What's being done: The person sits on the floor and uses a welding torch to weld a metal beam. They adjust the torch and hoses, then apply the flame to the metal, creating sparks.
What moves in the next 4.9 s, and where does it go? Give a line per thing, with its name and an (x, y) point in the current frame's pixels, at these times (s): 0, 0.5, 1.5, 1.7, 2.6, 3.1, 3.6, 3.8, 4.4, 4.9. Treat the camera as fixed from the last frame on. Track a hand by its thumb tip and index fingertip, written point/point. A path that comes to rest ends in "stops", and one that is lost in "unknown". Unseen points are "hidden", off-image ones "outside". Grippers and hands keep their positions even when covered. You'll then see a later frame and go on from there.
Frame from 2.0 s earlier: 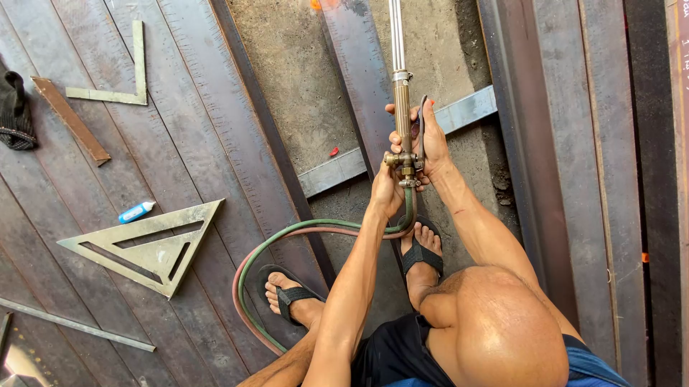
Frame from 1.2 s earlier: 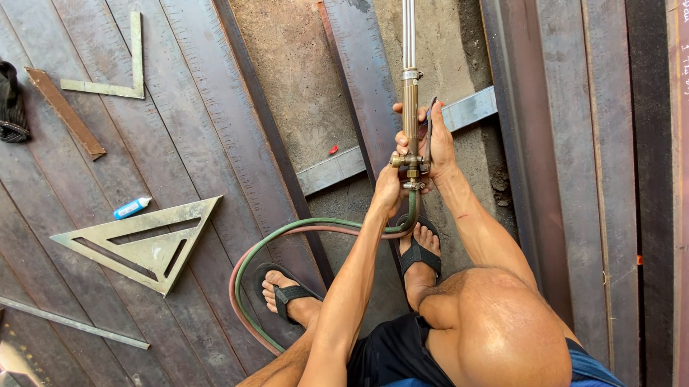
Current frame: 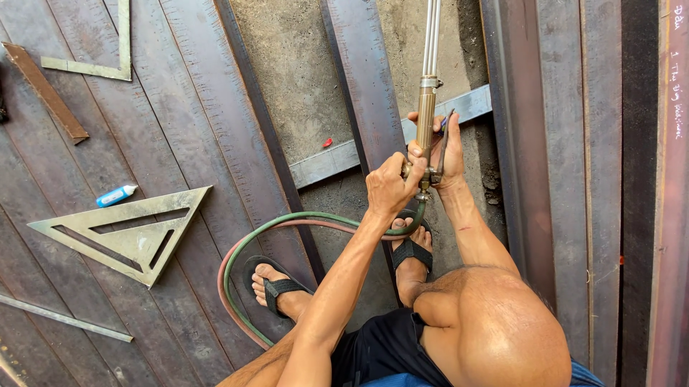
brass gas cutting torch: (427, 100) (447, 112) stops
small lighter with orange top: (445, 123) (462, 134) stops
left hand: (420, 161)/(405, 172) (418, 173)/(422, 169) (436, 188)/(429, 173) (436, 188)/(430, 176) (418, 179)/(418, 169) (420, 179)/(421, 172) (409, 176)/(412, 168) (422, 183)/(424, 176) (416, 179)/(418, 173) (411, 179)/(414, 169)
right hand: (455, 114)/(435, 129) (473, 131)/(453, 146) stops

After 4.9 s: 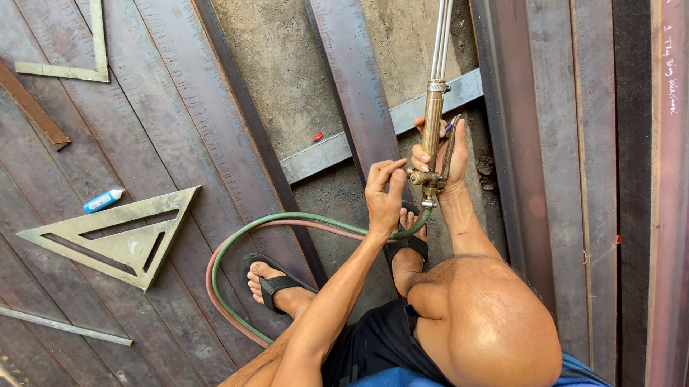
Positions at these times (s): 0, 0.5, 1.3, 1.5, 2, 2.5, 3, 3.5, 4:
brass gas cutting torch: (434, 103) (436, 103) (424, 110) (407, 96) (412, 136) (419, 118) (390, 110) (464, 64) (412, 84)
green and red twin gas hose: (253, 224) (253, 224) (253, 224) (253, 224) (253, 224) (253, 224) (219, 243) (234, 306) (287, 232)
small lighter with orange top: (450, 126) (451, 126) (449, 129) (435, 133) (454, 92) (161, 283) (120, 337) stops
left hand: (400, 169)/(403, 159) (424, 178)/(418, 166) (410, 146)/(406, 126) (446, 140)/(431, 136) (467, 80)/(454, 74) (164, 269)/(152, 284) (220, 265)/(210, 251) (198, 334)/(212, 329) (298, 175)/(291, 170)
right hand: (460, 121)/(442, 136) (462, 121)/(442, 135) (452, 135)/(433, 142) (440, 144)/(421, 144) (438, 139)/(404, 124) (447, 129)/(412, 129) (414, 120)/(381, 113) (486, 101)/(472, 57) (431, 95)/(410, 82)

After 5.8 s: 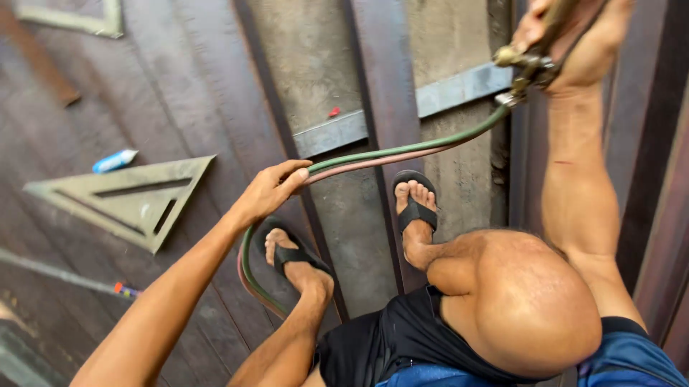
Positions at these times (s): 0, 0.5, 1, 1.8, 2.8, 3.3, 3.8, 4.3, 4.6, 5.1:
brass gas cutting torch: (554, 22) (599, 119) (640, 208) (517, 82) (531, 193) (451, 113) (439, 80) (428, 74) stops
green and red twin gas hose: (323, 168) (279, 165) (343, 155) (320, 166) (279, 233) (255, 212) stops
left hand: (306, 177)/(311, 169) (206, 216)/(210, 200) (327, 157)/(328, 144) (310, 170)/(312, 157) (319, 258)/(330, 269) (308, 166)/(310, 146) (433, 73)/(417, 60) (457, 88)/(426, 69) (454, 87)/(422, 70) (436, 84)/(421, 76)

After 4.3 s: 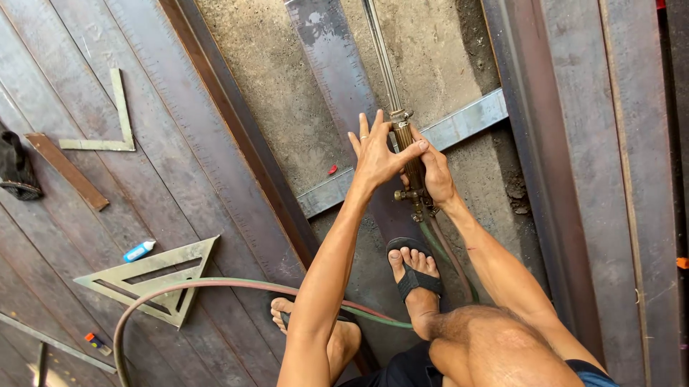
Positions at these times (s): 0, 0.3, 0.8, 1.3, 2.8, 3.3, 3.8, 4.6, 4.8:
left hand: (426, 145)/(399, 127) (423, 144)/(396, 128) (410, 141)/(399, 132) (391, 122)/(405, 119) stops

